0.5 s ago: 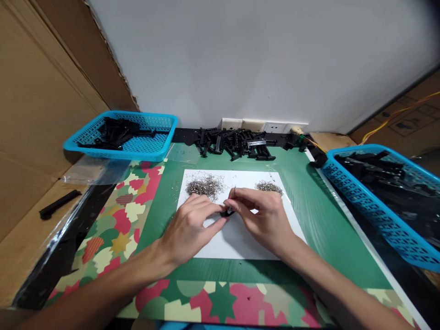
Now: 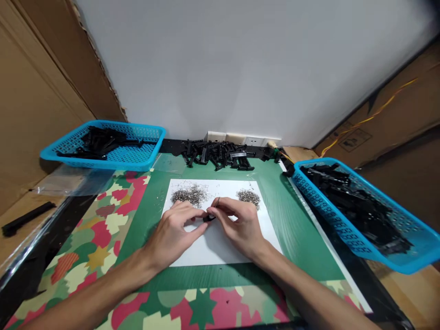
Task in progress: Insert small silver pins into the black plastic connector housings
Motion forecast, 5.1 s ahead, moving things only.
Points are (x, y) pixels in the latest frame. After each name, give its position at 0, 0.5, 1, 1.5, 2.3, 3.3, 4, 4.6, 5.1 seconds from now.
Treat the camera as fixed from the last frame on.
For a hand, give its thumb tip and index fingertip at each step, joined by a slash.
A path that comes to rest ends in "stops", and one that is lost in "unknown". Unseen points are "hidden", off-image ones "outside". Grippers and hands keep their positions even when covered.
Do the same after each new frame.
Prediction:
black plastic connector housing: (209, 217) (220, 224) (365, 176) hidden hidden hidden hidden hidden hidden
black plastic connector housing: hidden hidden hidden (246, 162) (197, 194) (204, 205) (208, 220) (206, 218) (209, 222)
thin silver metal rod tool: (217, 204) (229, 226) hidden hidden (208, 199) (225, 189) (213, 207) (209, 207) (214, 213)
left hand: (203, 220)/(207, 215) (210, 226)/(212, 216) (205, 225)/(217, 226) (203, 228)/(216, 229) (198, 196)/(207, 208) (196, 195)/(201, 202) (204, 211)/(208, 214) (201, 207)/(203, 216) (201, 209)/(208, 215)
right hand: (214, 206)/(212, 214) (232, 221)/(228, 224) (358, 179)/(359, 179) (246, 164)/(246, 162) (209, 199)/(209, 201) (222, 189)/(222, 193) (209, 206)/(214, 214) (207, 206)/(209, 211) (214, 206)/(206, 212)

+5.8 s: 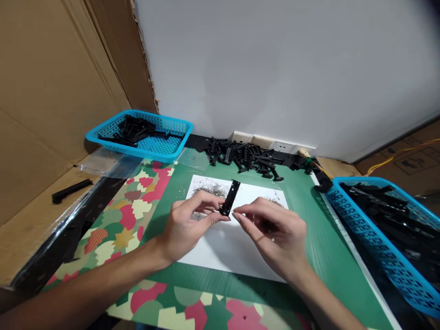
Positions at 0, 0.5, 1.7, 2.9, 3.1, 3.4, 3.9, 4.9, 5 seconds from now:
black plastic connector housing: (230, 198) (230, 204) (235, 215) (232, 220) (230, 221) (228, 221) (244, 213) hidden hidden
thin silver metal rod tool: (257, 230) (254, 252) hidden (243, 204) (243, 206) (242, 209) hidden hidden hidden
left hand: (222, 213)/(220, 206) (219, 212)/(221, 215) (227, 221)/(233, 214) (226, 225)/(227, 225) (225, 225)/(227, 225) (225, 226)/(225, 227) (229, 223)/(237, 214) (230, 236)/(248, 236) (229, 235)/(246, 235)
right hand: (238, 213)/(235, 216) (240, 220)/(233, 223) (251, 210)/(239, 200) (232, 209)/(235, 215) (233, 210)/(235, 218) (233, 212)/(234, 219) (274, 201)/(264, 199) (311, 186)/(309, 181) (291, 181)/(290, 176)

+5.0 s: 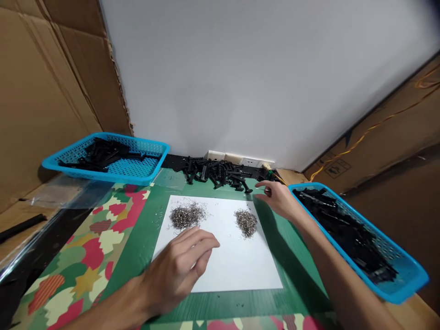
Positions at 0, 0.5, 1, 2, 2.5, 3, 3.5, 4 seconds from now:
black plastic connector housing: (245, 186) (256, 188) (197, 214) (196, 211) (197, 210) (203, 215) (204, 218) (204, 220)
thin silver metal rod tool: hidden hidden (216, 220) (216, 218) (211, 224) (218, 230) (211, 253) (209, 253)
left hand: (206, 251)/(221, 249) (203, 242)/(216, 242) (196, 213)/(205, 216) (203, 222)/(204, 230) (203, 223)/(204, 229) (196, 230)/(199, 216) (194, 238)/(199, 220) (194, 241)/(200, 222)
right hand: (258, 193)/(257, 188) (257, 194)/(259, 194) (213, 219)/(208, 222) (214, 221)/(213, 225) (211, 225)/(209, 228) (219, 223)/(214, 228) (212, 237)/(205, 238) (212, 236)/(207, 241)

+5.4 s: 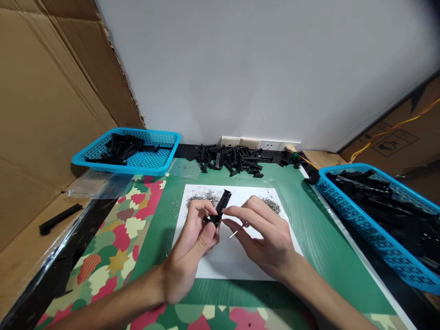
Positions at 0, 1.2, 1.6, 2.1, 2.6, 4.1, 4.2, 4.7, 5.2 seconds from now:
black plastic connector housing: (221, 207) (230, 219) (227, 225) (227, 226) (227, 227) (229, 224) (229, 224) (225, 221) (224, 221)
thin silver metal rod tool: (236, 232) hidden hidden (233, 206) (231, 210) (236, 219) (235, 218) (227, 211) (232, 212)
left hand: (212, 221)/(213, 216) (219, 228)/(223, 224) (220, 229)/(223, 226) (222, 230)/(223, 228) (221, 232)/(226, 230) (219, 230)/(228, 222) (218, 229)/(228, 222) (217, 227)/(226, 222) (216, 226)/(226, 221)
right hand: (235, 218)/(225, 217) (249, 207)/(234, 208) (227, 212)/(229, 217) (227, 213)/(229, 222) (227, 215)/(230, 229) (235, 219)/(230, 223) (234, 219)/(230, 221) (232, 214)/(230, 220) (231, 214)/(230, 220)

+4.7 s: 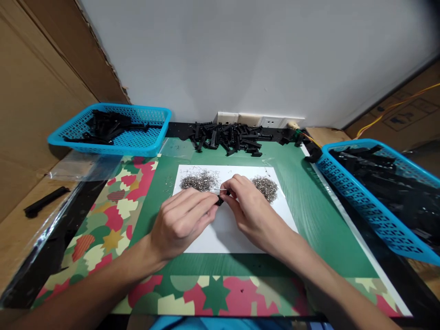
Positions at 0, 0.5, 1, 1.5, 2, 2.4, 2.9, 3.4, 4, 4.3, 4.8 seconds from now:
black plastic connector housing: (220, 200) (218, 200) (220, 198) (228, 204) (232, 214) (229, 212) (232, 211) (237, 221) (230, 225) (236, 225) (237, 209)
thin silver metal rod tool: (221, 190) (227, 191) (227, 190) (235, 190) (236, 204) (236, 218) (236, 222) (245, 226) (247, 221) (247, 220) (254, 222)
left hand: (211, 206)/(221, 200) (210, 205)/(220, 200) (211, 204)/(218, 200) (206, 203)/(217, 193) (209, 206)/(222, 198) (210, 207)/(223, 201) (210, 206)/(222, 201) (220, 208)/(225, 202) (221, 203)/(229, 201) (224, 204)/(228, 202) (229, 214)/(227, 201)
right hand: (227, 193)/(225, 198) (225, 193)/(225, 199) (225, 189)/(224, 195) (235, 192)/(230, 196) (233, 208)/(228, 210) (237, 208)/(228, 209) (235, 207)/(230, 210) (240, 209)/(234, 213) (242, 202)/(238, 212) (242, 202)/(237, 209) (238, 208)/(229, 211)

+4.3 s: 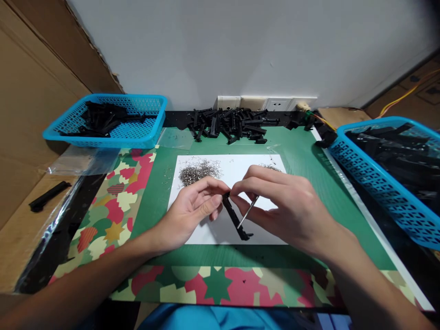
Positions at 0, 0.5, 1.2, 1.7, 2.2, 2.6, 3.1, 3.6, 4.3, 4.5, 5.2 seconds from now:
black plastic connector housing: (235, 217) (236, 200) (231, 184) (231, 183) (216, 182) (218, 185) (221, 184) (223, 181) (224, 194) stops
thin silver metal rod tool: (247, 213) (254, 215) (256, 204) (250, 219) (264, 226) (252, 240) (248, 233) (244, 202) (240, 171) (236, 174) (232, 178)
left hand: (223, 195)/(228, 193) (227, 206)/(226, 192) (213, 202)/(222, 196) (212, 199)/(220, 193) (205, 193)/(208, 196) (205, 197)/(209, 200) (205, 197)/(209, 200) (212, 194)/(215, 184) (217, 201)/(223, 195) (217, 202)/(223, 199) (216, 202)/(224, 198)
right hand: (241, 193)/(236, 201) (237, 200)/(226, 203) (241, 189)/(233, 190) (245, 189)/(231, 198) (238, 198)/(232, 204) (233, 203)/(224, 211) (231, 200)/(224, 211) (252, 179)/(234, 177) (229, 179)/(233, 189) (225, 182)/(230, 191) (224, 183)/(229, 195)

